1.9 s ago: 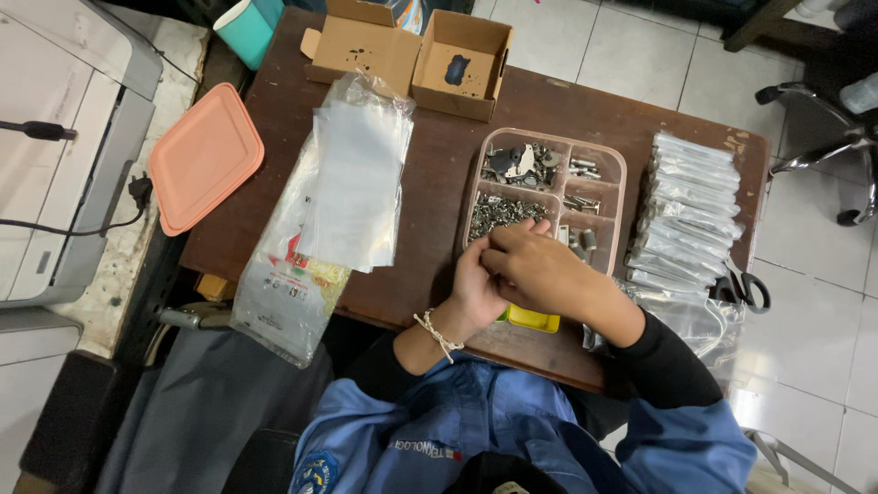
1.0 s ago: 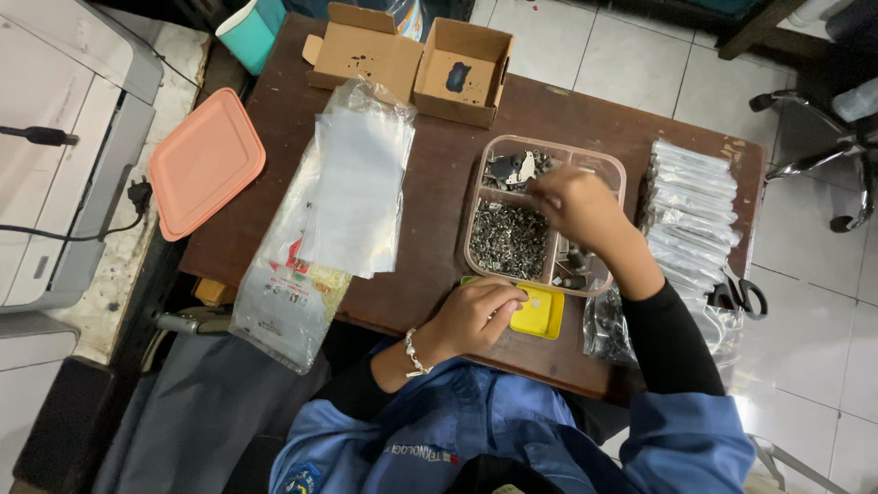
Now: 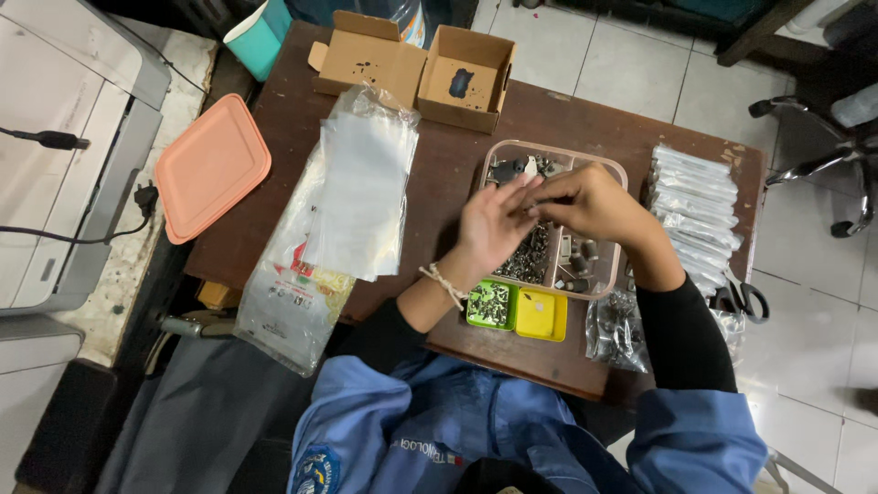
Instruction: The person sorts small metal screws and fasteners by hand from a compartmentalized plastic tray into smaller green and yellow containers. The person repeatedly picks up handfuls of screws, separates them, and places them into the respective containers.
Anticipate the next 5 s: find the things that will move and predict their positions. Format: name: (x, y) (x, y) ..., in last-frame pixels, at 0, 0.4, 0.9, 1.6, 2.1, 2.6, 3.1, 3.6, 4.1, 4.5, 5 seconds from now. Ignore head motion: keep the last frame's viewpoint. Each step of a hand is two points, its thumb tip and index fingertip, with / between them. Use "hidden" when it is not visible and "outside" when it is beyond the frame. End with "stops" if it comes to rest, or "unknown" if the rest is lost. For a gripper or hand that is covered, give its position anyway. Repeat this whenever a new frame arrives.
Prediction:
handful of small metal screws: hidden (516, 206) (512, 213) (536, 196) (562, 203) (535, 220) (513, 233) stops
left hand: (493, 188)/(524, 178) (502, 175)/(542, 169) (500, 177)/(540, 172) (495, 188)/(523, 195) (506, 279)/(532, 299) (496, 195)/(539, 187) (501, 197)/(539, 192) (493, 194)/(539, 187) stops
right hand: (528, 215)/(516, 207) (517, 204)/(504, 198) (515, 203)/(501, 199) (552, 198)/(536, 188) (563, 208)/(550, 200) (513, 236)/(504, 237) (516, 221)/(513, 228) (519, 218)/(509, 215) (536, 219)/(520, 217) (543, 223)/(532, 223) (538, 233)/(515, 233)

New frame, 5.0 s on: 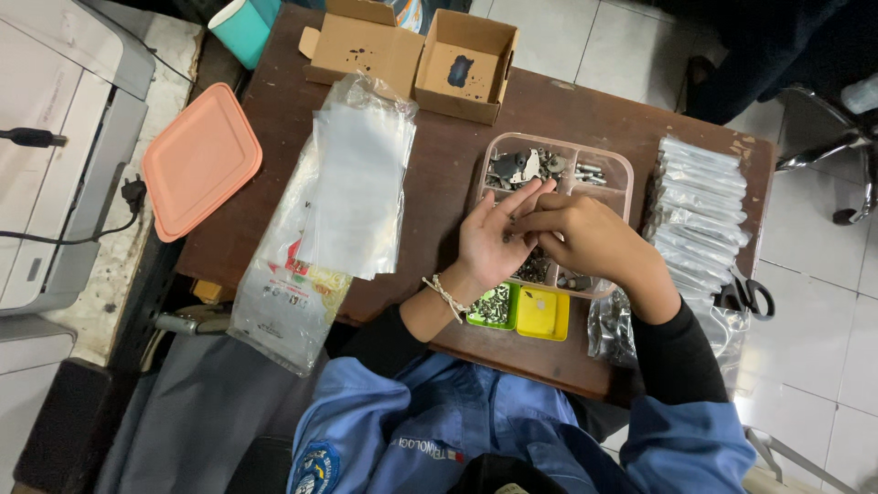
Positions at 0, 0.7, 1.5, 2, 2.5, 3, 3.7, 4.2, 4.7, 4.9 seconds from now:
left hand: (489, 191)/(536, 181) (489, 188)/(537, 179) (488, 191)/(536, 180) (515, 300)/(547, 295) (483, 278)/(503, 262) (463, 252)/(479, 239) (481, 211)/(523, 202) stops
right hand: (541, 234)/(517, 233) (548, 226)/(523, 227) (510, 249)/(507, 241) (560, 221)/(561, 216) (522, 259)/(519, 250) (516, 253)/(516, 253) (514, 245)/(499, 236) (507, 246)/(491, 232) (511, 245)/(498, 238) (513, 243)/(500, 236)

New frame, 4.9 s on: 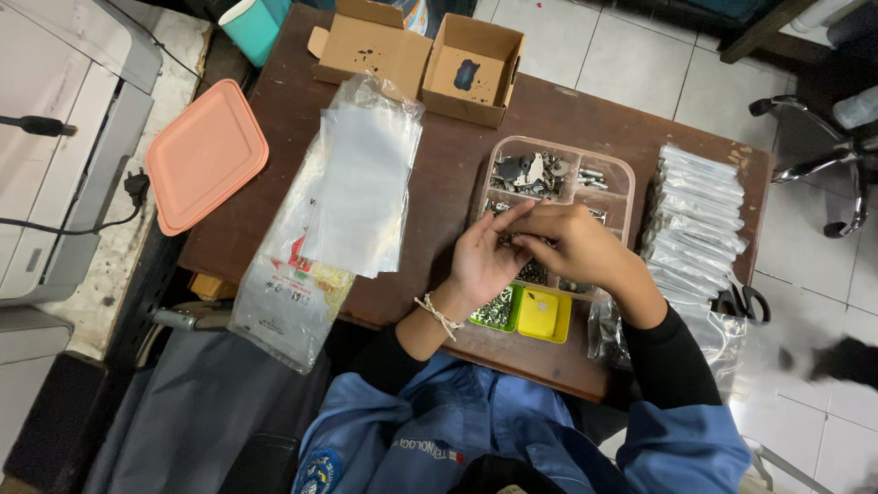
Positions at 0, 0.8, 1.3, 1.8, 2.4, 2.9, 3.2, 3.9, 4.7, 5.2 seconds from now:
handful of small metal screws: hidden hidden hidden hidden hidden (522, 224) (512, 231) (492, 247) stops
left hand: (489, 208)/(530, 198) (488, 208)/(521, 203) (497, 219)/(518, 212) (502, 282)/(535, 246) (480, 284)/(498, 262) (463, 241)/(459, 203) (489, 210)/(534, 197) (474, 214)/(512, 193) (500, 234)/(517, 193) (483, 217)/(504, 206)
right hand: (517, 240)/(505, 233) (517, 237)/(502, 232) (548, 224)/(527, 213) (578, 223)/(564, 213) (523, 233)/(514, 224) (528, 235)/(522, 226) (525, 243)/(512, 236) (542, 213)/(537, 203) (548, 223)/(540, 217) (513, 229)/(497, 224)

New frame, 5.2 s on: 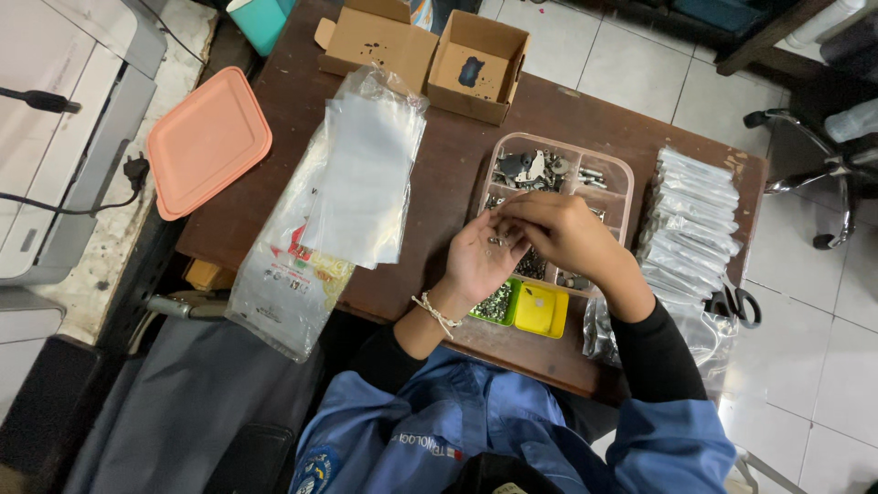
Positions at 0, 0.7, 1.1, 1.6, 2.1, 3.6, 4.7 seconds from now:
left hand: (485, 213)/(506, 202) (485, 209)/(521, 189) (477, 217)/(504, 193) (510, 289)/(540, 272) (510, 302)/(556, 296) (503, 196)/(537, 185) (499, 196)/(539, 181)
right hand: (517, 222)/(500, 217) (491, 261)/(490, 256) (509, 247)/(503, 238) (553, 177)/(553, 169) (525, 236)/(517, 229) (526, 214)/(516, 209) (522, 230)/(518, 222)

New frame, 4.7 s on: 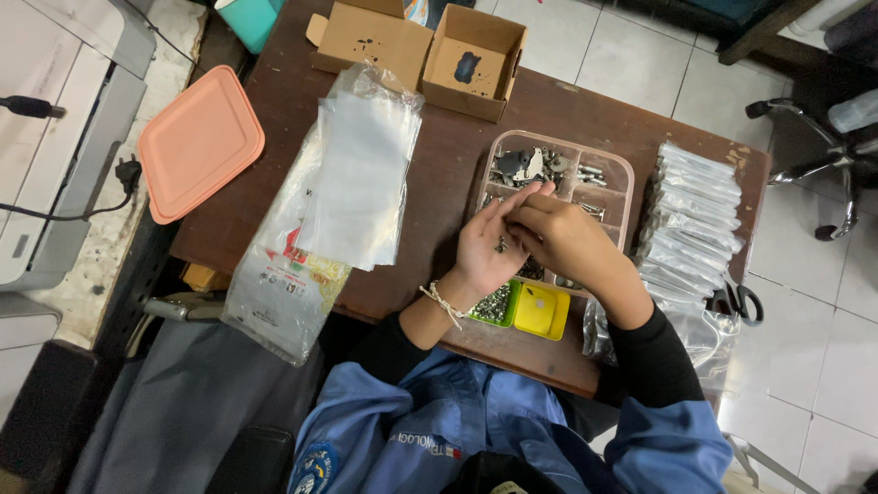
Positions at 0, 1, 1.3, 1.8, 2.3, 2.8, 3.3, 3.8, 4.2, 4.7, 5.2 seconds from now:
left hand: (495, 198)/(536, 181) (492, 197)/(534, 180) (492, 196)/(534, 182) (492, 199)/(536, 183) (488, 199)/(532, 181) (492, 199)/(534, 184) (487, 198)/(523, 178) (533, 310)/(542, 314) (513, 306)/(557, 295) (478, 290)/(506, 296) (453, 279)/(471, 281)
right hand: (519, 232)/(515, 225) (521, 232)/(505, 226) (528, 225)/(510, 216) (512, 245)/(499, 242) (519, 250)/(504, 246) (524, 244)/(496, 234) (554, 202)/(543, 192) (542, 221)/(545, 225) (545, 222)/(552, 214) (523, 305)/(521, 302) (540, 315)/(537, 319)

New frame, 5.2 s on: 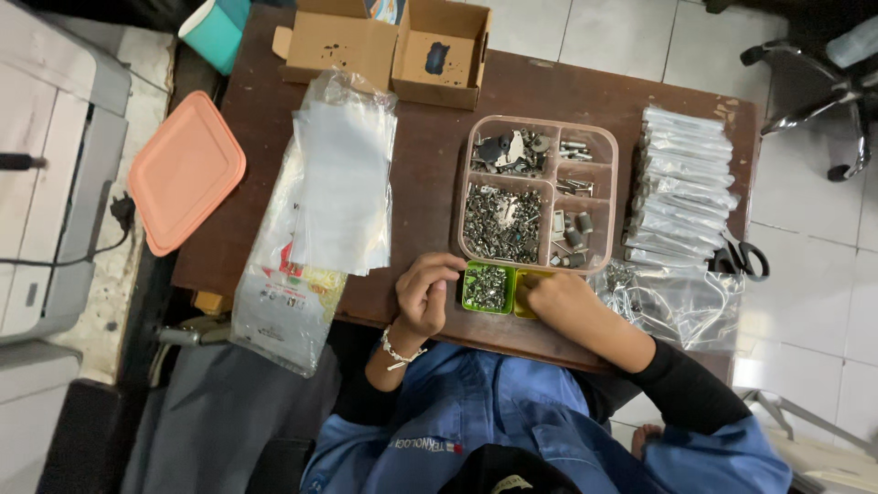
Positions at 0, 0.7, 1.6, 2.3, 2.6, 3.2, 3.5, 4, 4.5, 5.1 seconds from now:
left hand: (439, 277)/(458, 277) (429, 223)/(439, 222) (505, 174)/(542, 163) (505, 179)/(545, 166) (507, 179)/(549, 167) (499, 185)/(532, 180) (499, 188)/(537, 179) (500, 183)/(542, 173) stops
right hand: (539, 300)/(536, 303) (501, 239)/(474, 229) (531, 216)/(519, 206) (531, 214)/(523, 208) (531, 209)/(523, 204) (545, 203)/(532, 196) (554, 215)/(534, 210) (551, 218)/(527, 209) (558, 225)/(534, 221) (552, 240)/(521, 234)

